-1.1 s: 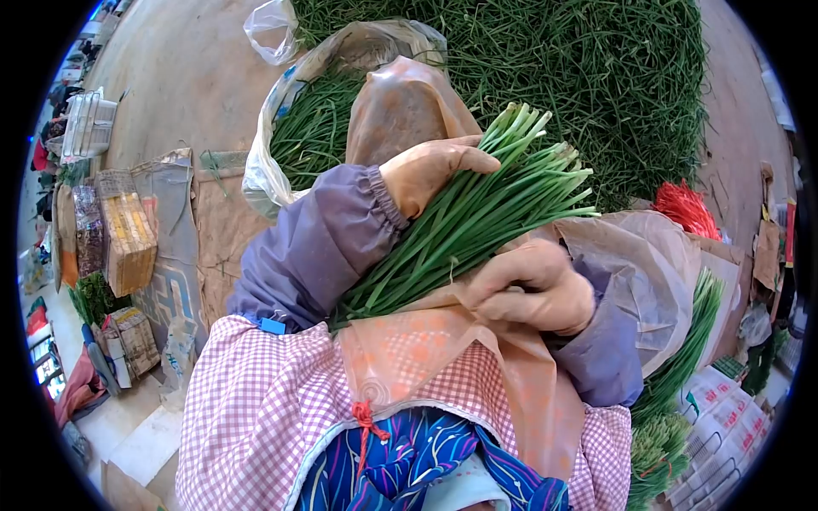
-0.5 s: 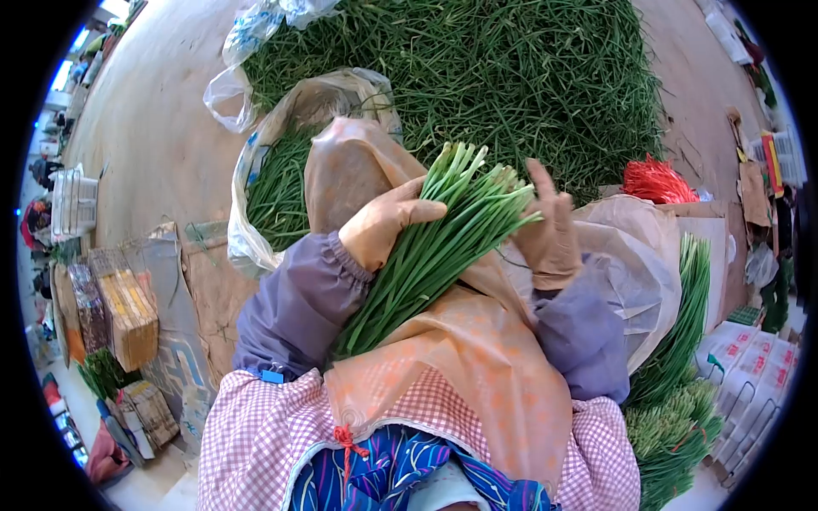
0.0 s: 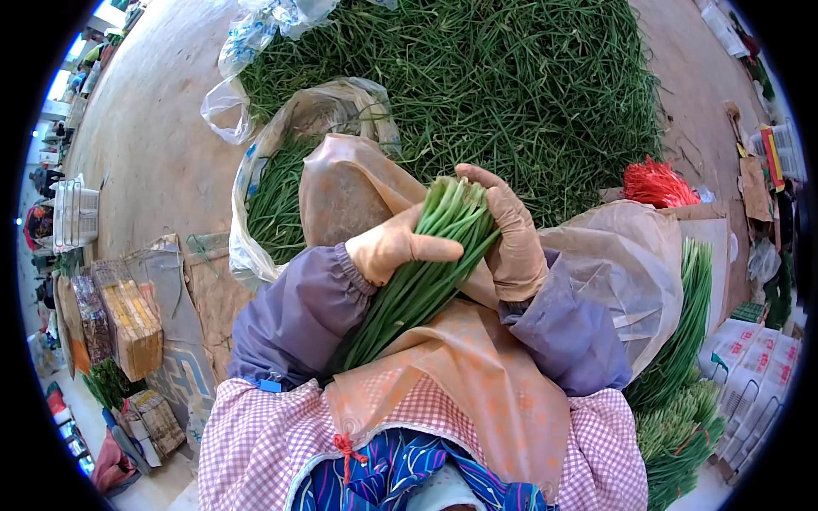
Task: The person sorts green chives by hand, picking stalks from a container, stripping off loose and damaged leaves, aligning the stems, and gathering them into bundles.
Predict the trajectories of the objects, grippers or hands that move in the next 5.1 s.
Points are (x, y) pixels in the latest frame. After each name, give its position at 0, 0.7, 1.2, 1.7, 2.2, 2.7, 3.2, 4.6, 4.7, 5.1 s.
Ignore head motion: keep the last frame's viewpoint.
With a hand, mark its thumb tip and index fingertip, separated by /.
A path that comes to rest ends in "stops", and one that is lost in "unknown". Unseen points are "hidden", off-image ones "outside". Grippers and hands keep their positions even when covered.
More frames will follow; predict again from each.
bunch of green chives: (422, 273) (414, 280) (409, 291) (609, 172) (491, 189) (445, 166) (455, 175) (447, 179) (447, 180) (451, 170)
left hand: (464, 253)/(479, 213) (461, 260)/(478, 220) (478, 268)/(486, 222) (433, 241)/(454, 208) (571, 190)/(574, 113) (375, 53)/(390, 16) (373, 67)/(400, 12) (349, 60)/(384, 9) (353, 59)/(388, 12) (364, 55)/(385, 14)
right hand: (501, 186)/(467, 168) (584, 175)/(542, 132) (460, 199)/(459, 147) (711, 149)/(717, 135) (598, 131)/(625, 112) (637, 131)/(616, 114) (601, 227)/(598, 183) (557, 212)/(550, 214) (596, 186)/(583, 192) (619, 245)/(639, 169)

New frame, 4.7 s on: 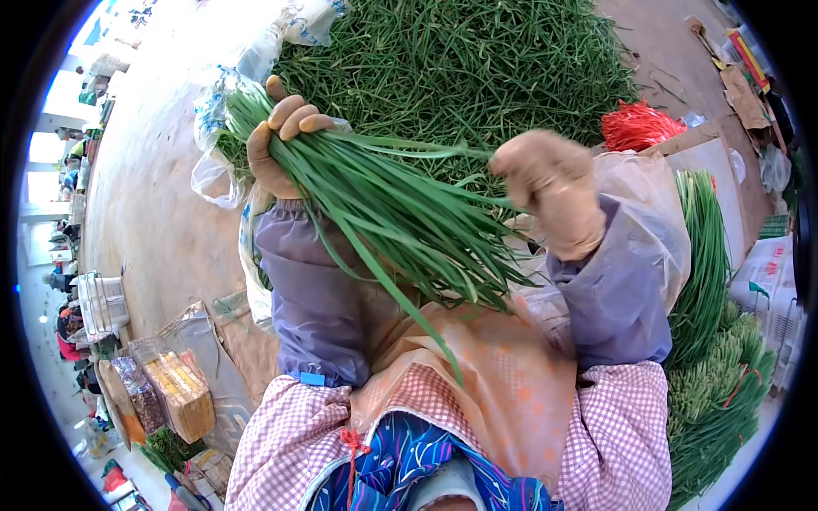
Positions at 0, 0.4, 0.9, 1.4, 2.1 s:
bunch of green chives: (376, 202) (381, 190) (394, 173) (410, 155) (596, 156)
left hand: (261, 132)/(273, 81) (272, 122)/(277, 80) (289, 110)/(290, 92) (379, 99)/(359, 72) (625, 120)/(611, 104)
right hand: (512, 158)/(502, 169) (542, 214)/(546, 122) (605, 129)/(592, 125) (483, 208)/(528, 81) (567, 207)/(580, 159)

